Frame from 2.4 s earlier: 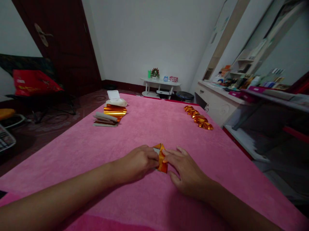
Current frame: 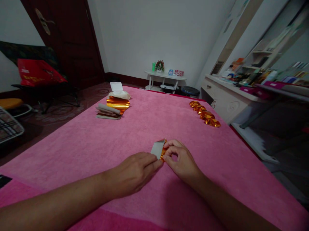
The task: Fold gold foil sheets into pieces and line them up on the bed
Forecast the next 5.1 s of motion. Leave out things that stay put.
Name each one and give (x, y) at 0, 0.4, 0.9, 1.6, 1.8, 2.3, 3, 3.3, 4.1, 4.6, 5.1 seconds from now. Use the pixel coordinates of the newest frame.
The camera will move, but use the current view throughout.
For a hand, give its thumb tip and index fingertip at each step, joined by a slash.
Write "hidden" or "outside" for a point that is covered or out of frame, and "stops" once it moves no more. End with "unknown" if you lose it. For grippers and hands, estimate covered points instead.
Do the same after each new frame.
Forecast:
folded gold foil sheet: (159, 151) (159, 151) (159, 151) (161, 150) (161, 150) (162, 151) (161, 152) (160, 153) (150, 158) stops
left hand: (157, 172)/(163, 167) (159, 171)/(162, 171) (158, 173)/(163, 172) (158, 175)/(163, 173) (158, 174)/(162, 173) (149, 168)/(157, 166) (174, 138)/(166, 142) (171, 148)/(166, 142) (146, 141)/(141, 143) (152, 181)/(156, 173) (153, 176)/(154, 174)
right hand: (166, 155)/(167, 160) (165, 155)/(166, 160) (165, 155)/(166, 158) (168, 156)/(167, 159) (167, 162)/(164, 164) (167, 166)/(163, 167) (160, 164)/(161, 168) (163, 162)/(161, 168) (164, 162)/(160, 165) (163, 162)/(158, 162) (162, 162)/(157, 160)

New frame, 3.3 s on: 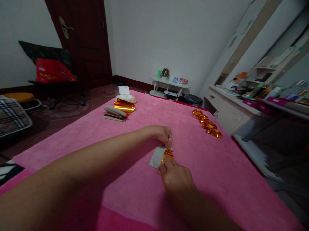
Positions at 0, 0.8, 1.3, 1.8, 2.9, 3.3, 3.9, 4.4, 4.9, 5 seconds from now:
folded gold foil sheet: (162, 158) (153, 162) (154, 161) (154, 161) (156, 158) stops
left hand: (173, 154)/(168, 148) (150, 145)/(144, 146) (154, 185)/(157, 177) (155, 179)/(155, 178) (157, 175)/(162, 173) (158, 171)/(160, 171) (156, 168)/(153, 170) stops
right hand: (164, 167)/(162, 173) (165, 167)/(162, 170) (164, 167)/(159, 166) (164, 167)/(159, 164) stops

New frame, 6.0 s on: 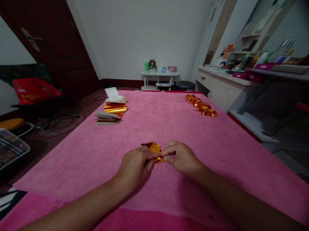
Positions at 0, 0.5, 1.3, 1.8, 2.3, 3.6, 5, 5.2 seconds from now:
folded gold foil sheet: (154, 151) (153, 151) (153, 151) (149, 153) (149, 153) (155, 148) (156, 144) (155, 144)
left hand: (154, 160)/(162, 157) (154, 160)/(158, 161) (152, 161)/(155, 164) (132, 145)/(139, 144) (142, 150)/(145, 150) (148, 155)/(153, 153) (150, 144)/(148, 144) (149, 144)/(148, 142)
right hand: (166, 157)/(158, 156) (160, 157)/(160, 155) (163, 161)/(160, 163) (159, 159)/(159, 164) (160, 162)/(158, 164) (167, 150)/(165, 151) (166, 144)/(166, 145) (165, 144)/(165, 142)

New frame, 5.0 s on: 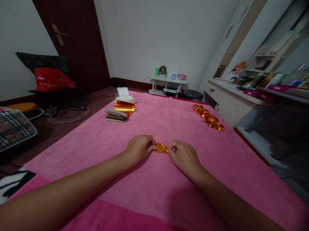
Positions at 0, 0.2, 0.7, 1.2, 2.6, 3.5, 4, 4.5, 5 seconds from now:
folded gold foil sheet: (161, 148) (160, 148) (162, 136) (163, 128) (165, 126) (164, 127) (165, 126) (166, 127) (159, 133)
left hand: (155, 148)/(153, 147) (155, 147)/(153, 146) (157, 133)/(155, 135) (165, 128)/(163, 129) (162, 124)/(161, 128) (161, 123)/(154, 128) (158, 122)/(151, 130) (162, 125)/(158, 128) (161, 124)/(156, 133)
right hand: (171, 150)/(171, 151) (170, 150)/(170, 148) (168, 137)/(168, 137) (167, 128)/(165, 131) (171, 126)/(169, 130) (169, 127)/(168, 130) (172, 125)/(171, 129) (171, 126)/(170, 130) (165, 131)/(165, 136)

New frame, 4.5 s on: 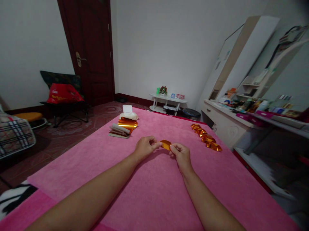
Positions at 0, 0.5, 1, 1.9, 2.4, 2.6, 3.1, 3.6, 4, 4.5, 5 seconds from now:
folded gold foil sheet: (166, 145) (160, 151) (161, 152) (158, 145) (159, 147) (159, 146) (161, 144) (161, 137) (158, 138) (165, 137) (171, 141)
left hand: (162, 144)/(158, 146) (162, 143)/(156, 151) (162, 147)/(162, 151) (157, 140)/(156, 144) (161, 149)/(163, 149) (160, 148)/(162, 148) (150, 136)/(151, 138) (168, 144)/(167, 148) (162, 140)/(157, 149) (159, 136)/(160, 145) (163, 140)/(164, 150)
right hand: (170, 145)/(170, 149) (165, 149)/(165, 154) (164, 150)/(164, 157) (165, 147)/(164, 147) (165, 149)/(163, 153) (165, 148)/(162, 152) (171, 145)/(169, 150) (172, 142)/(169, 145) (167, 146)/(166, 151) (174, 142)/(172, 147) (175, 141)/(175, 149)

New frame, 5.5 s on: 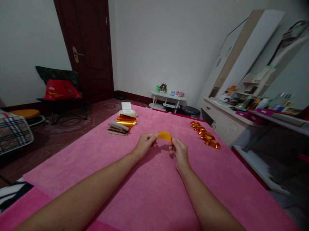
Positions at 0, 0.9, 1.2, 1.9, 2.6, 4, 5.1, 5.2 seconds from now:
folded gold foil sheet: (165, 137) (163, 139) (160, 139) (161, 142) (161, 145) stops
left hand: (158, 134)/(157, 144) (162, 142)/(162, 133) (160, 140)/(161, 138) (159, 145)/(163, 141) (154, 142)/(156, 143) (157, 139)/(153, 147) stops
right hand: (174, 138)/(170, 144) (172, 140)/(173, 148) (169, 140)/(168, 142) (165, 144)/(166, 143) (169, 147)/(164, 145) (167, 147)/(166, 151) stops

